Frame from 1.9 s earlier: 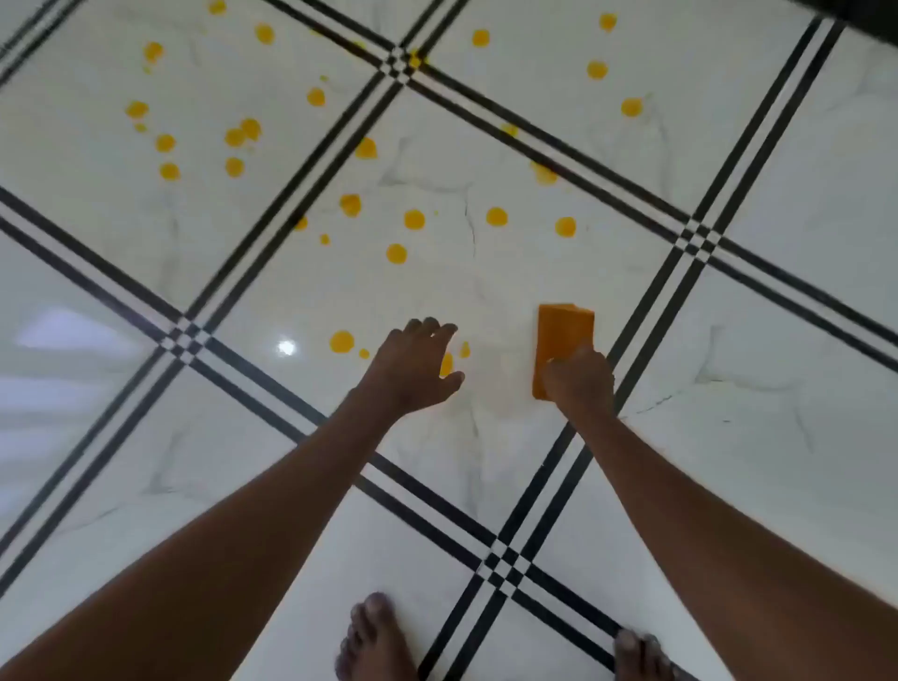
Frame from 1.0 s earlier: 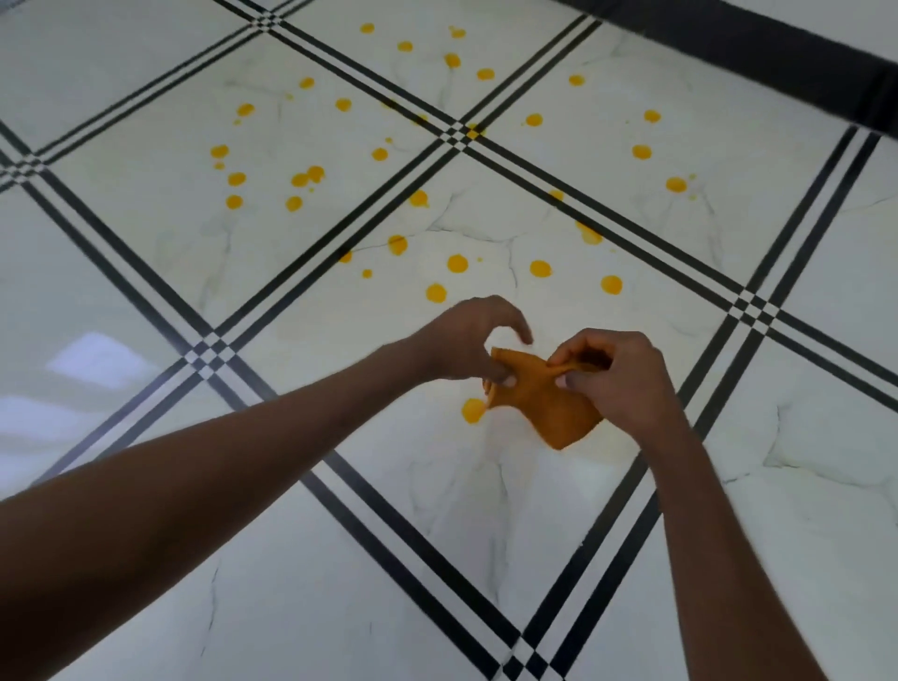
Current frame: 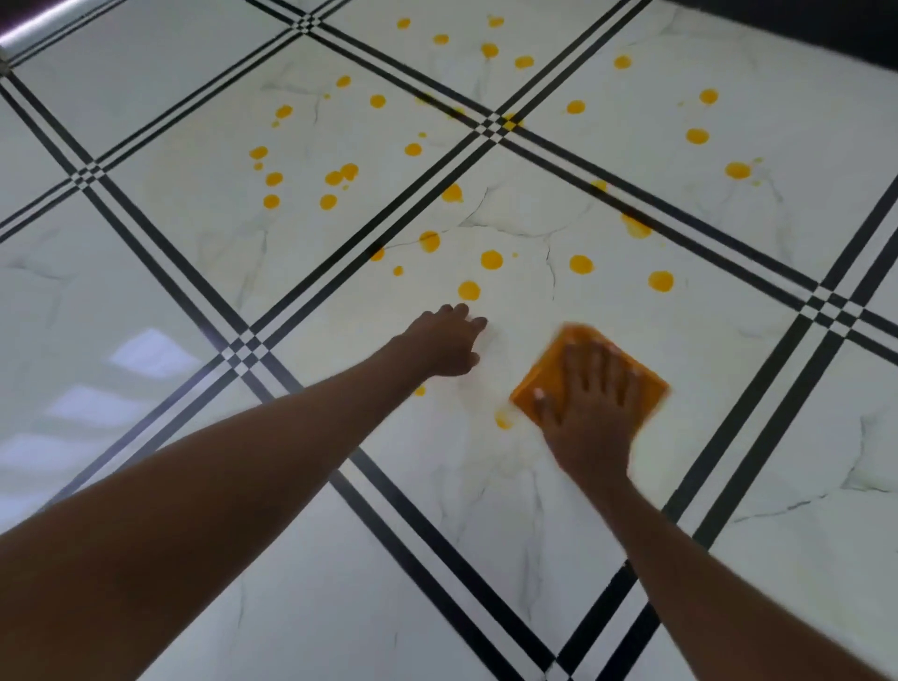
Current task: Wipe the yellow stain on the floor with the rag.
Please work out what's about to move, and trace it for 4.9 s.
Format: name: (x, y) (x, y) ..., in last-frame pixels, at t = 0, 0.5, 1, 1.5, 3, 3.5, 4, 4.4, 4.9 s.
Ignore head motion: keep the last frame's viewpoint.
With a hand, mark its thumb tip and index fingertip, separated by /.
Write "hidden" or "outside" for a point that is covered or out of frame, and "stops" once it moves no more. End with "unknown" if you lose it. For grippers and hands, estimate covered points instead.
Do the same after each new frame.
orange rag: (589, 386) (571, 395) (532, 415) (488, 409) (581, 452) (676, 389) (638, 365) (578, 295) (585, 260)
left hand: (473, 351)/(479, 315) (390, 341)/(390, 300) (351, 378)/(347, 313) (319, 385)/(303, 309) (420, 424)/(422, 337) (529, 371)/(519, 308) (545, 390)/(519, 310) (539, 388)/(502, 297) (508, 379)/(464, 294)
right hand: (545, 392)/(583, 348) (524, 378)/(576, 345) (482, 397)/(533, 362) (440, 402)/(488, 362) (531, 423)/(592, 397) (630, 375)/(688, 349) (586, 372)/(623, 320) (536, 305)/(562, 261) (543, 267)/(574, 232)

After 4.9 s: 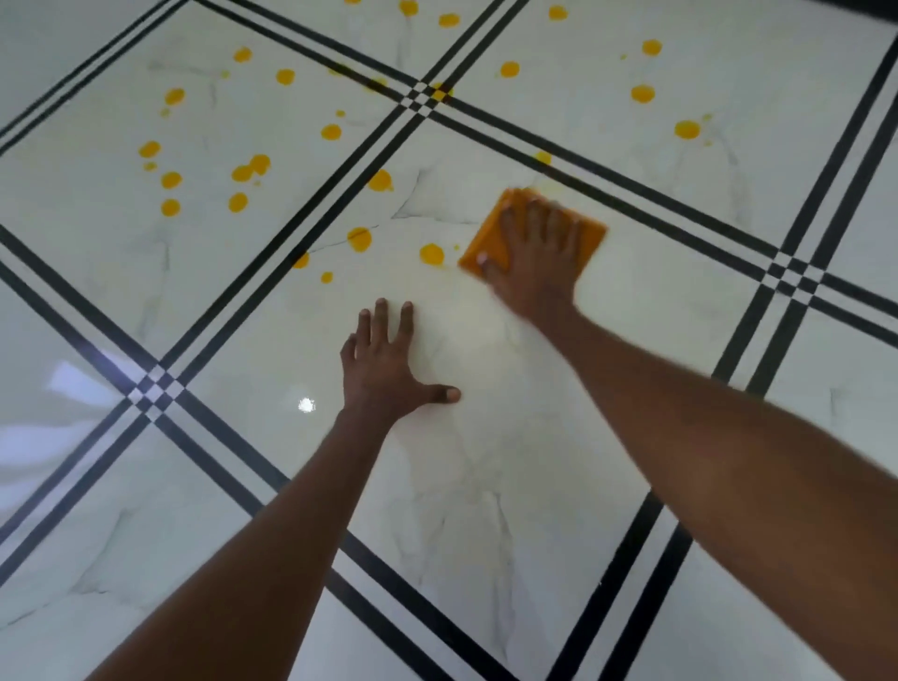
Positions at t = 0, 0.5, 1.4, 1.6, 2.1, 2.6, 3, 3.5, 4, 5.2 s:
orange rag: (533, 246) (554, 253) (406, 376) (396, 364) (385, 323) (382, 243) (414, 189) (437, 158) (413, 200) (581, 167)
left hand: (460, 391)/(402, 299) (454, 396)/(399, 301) (307, 401)/(265, 299) (303, 408)/(265, 305) (284, 358)/(252, 282) (280, 357)/(229, 285) (282, 355)/(232, 281) (354, 296)/(298, 225) (356, 295)/(301, 217) (437, 292)/(402, 199)
right hand: (488, 258)/(520, 215) (500, 257)/(539, 216) (358, 394)/(393, 336) (345, 388)/(376, 329) (337, 358)/(357, 303) (330, 256)/(358, 210) (370, 203)/(396, 164) (392, 170)/(415, 131) (381, 230)/(385, 187) (537, 176)/(566, 142)

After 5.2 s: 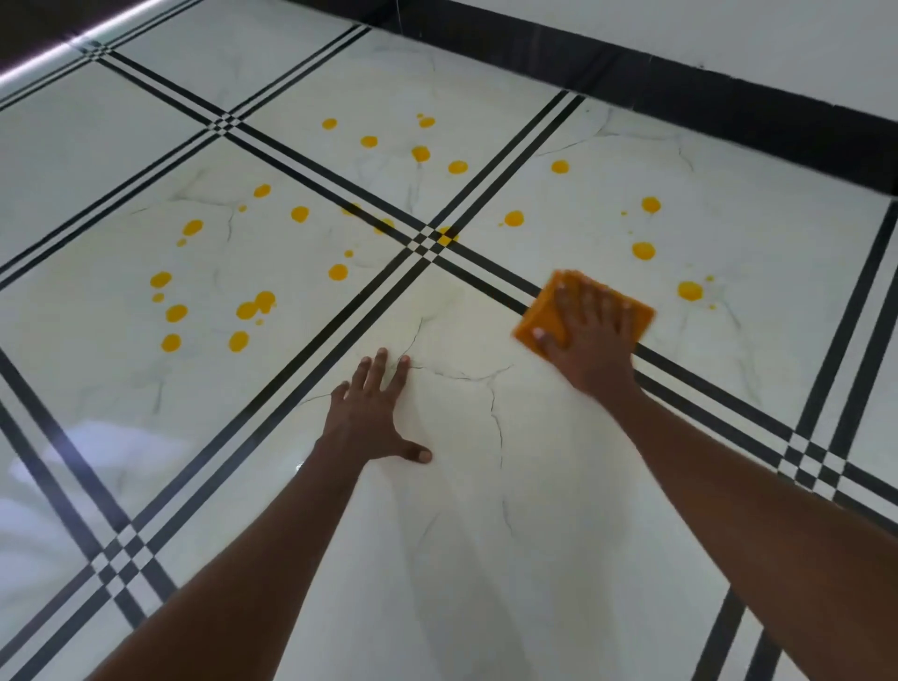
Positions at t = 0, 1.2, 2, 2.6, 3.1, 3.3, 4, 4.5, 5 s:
orange rag: (584, 324) (652, 357) (683, 342) (662, 265) (717, 288) (713, 280) (654, 247) (701, 223) (706, 239)
left hand: (432, 456)/(402, 352) (440, 426)/(416, 360) (542, 295)/(517, 278) (571, 265)/(570, 252) (550, 302)/(576, 247) (544, 307)/(575, 246) (544, 305)/(563, 242) stops
right hand: (539, 332)/(568, 295) (627, 352)/(640, 330) (694, 300)/(716, 294) (661, 261)/(671, 266) (678, 280)/(701, 254) (669, 266)/(710, 244) (617, 253)/(629, 213) (671, 206)/(710, 201) (669, 228)/(701, 215)

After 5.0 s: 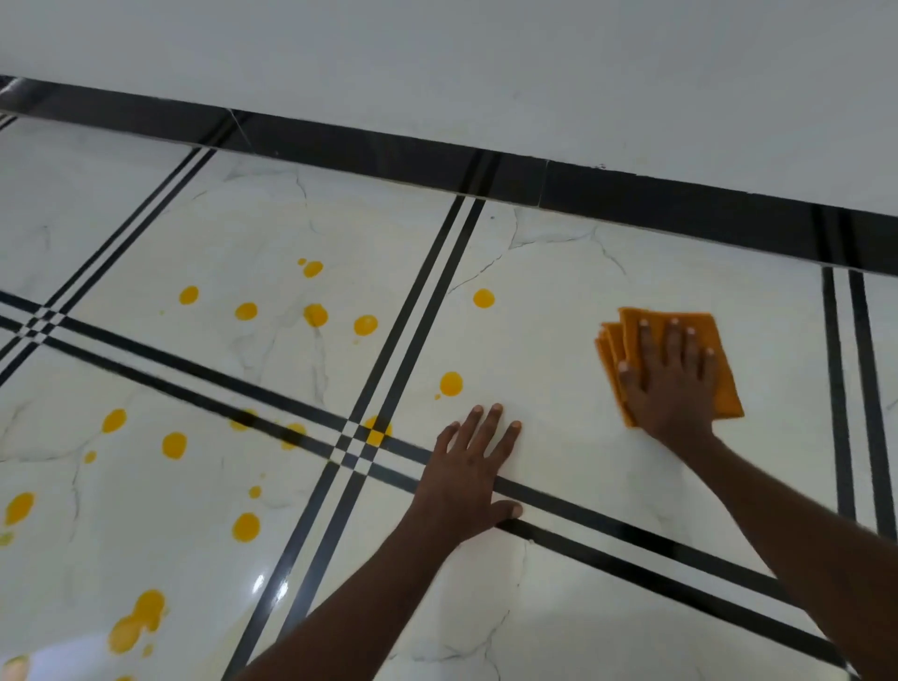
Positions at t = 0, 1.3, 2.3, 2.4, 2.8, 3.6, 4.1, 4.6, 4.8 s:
orange rag: (669, 366) (484, 323) (455, 369) (402, 398) (485, 365) (455, 336) (499, 332) (536, 356) (476, 438)
left hand: (520, 502)/(516, 417) (437, 530)/(426, 445) (392, 559)/(319, 482) (390, 559)/(315, 482) (392, 563)/(326, 463) (419, 509)/(367, 402) (422, 508)/(364, 402) (422, 509)/(364, 408) (404, 543)/(347, 455)
right hand: (627, 363)/(653, 331) (443, 329)/(466, 298) (415, 377)/(427, 339) (366, 413)/(374, 365) (446, 376)/(460, 335) (421, 345)/(435, 307) (463, 337)/(483, 300) (493, 361)/(519, 327) (436, 463)/(436, 403)

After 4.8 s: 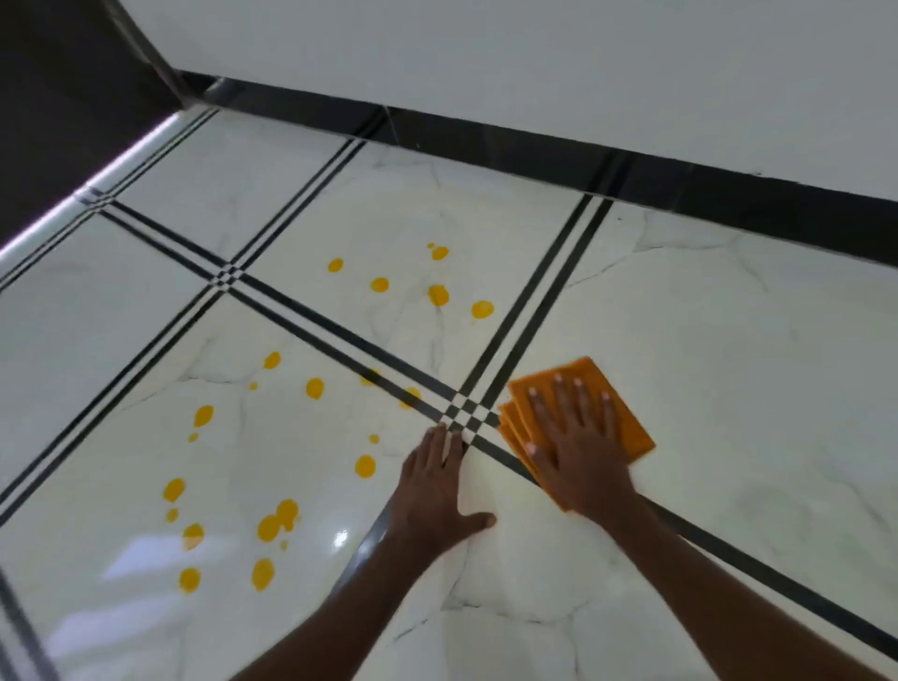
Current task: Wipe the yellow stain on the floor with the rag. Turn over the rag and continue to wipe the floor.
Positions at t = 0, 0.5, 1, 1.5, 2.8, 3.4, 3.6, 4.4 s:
orange rag: (577, 430) (525, 410) (539, 413) (559, 393) (389, 429) (247, 372) (169, 398) (248, 445)
left hand: (499, 509)/(456, 422) (461, 561)/(418, 464) (456, 565)/(411, 475) (450, 569)/(407, 480) (309, 401)/(346, 408) (139, 406)/(169, 394) (10, 345)/(116, 376) (55, 348)/(121, 323)
right hand: (535, 446)/(541, 390) (484, 422)/(498, 374) (495, 420)/(514, 376) (499, 406)/(534, 365) (339, 424)/(342, 420) (226, 274)/(215, 284) (87, 285)/(120, 319) (185, 225)/(232, 199)

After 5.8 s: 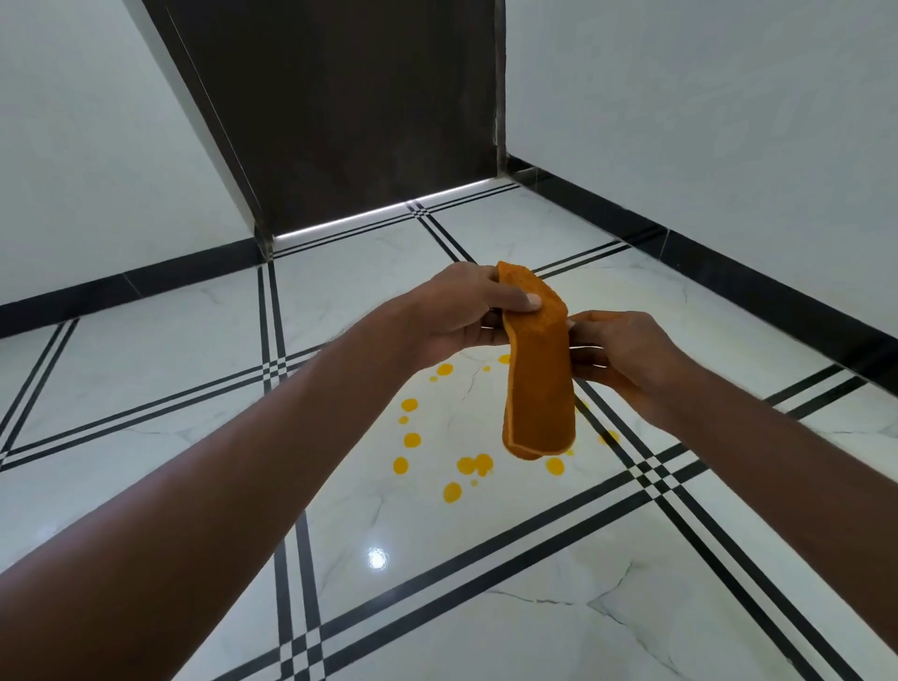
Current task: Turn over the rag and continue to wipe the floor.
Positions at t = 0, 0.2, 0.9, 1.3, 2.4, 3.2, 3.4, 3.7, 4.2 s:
orange rag: (537, 362) (537, 357) (527, 347) (506, 331) (499, 354) (447, 385) (443, 397) (435, 410) (472, 480)
left hand: (536, 302)/(527, 289) (541, 303)/(528, 286) (417, 285)/(426, 287) (397, 301)/(395, 285) (387, 272)/(387, 283) (452, 338)/(465, 326) (403, 341)/(414, 332) (394, 426)/(405, 417) (348, 477)/(327, 441)
right hand: (566, 326)/(553, 331) (560, 334)/(550, 335) (637, 277)/(638, 273) (622, 297)/(624, 283) (628, 282)/(622, 295) (478, 398)/(470, 340) (468, 382)/(473, 370) (474, 429)/(462, 420) (450, 489)/(464, 452)

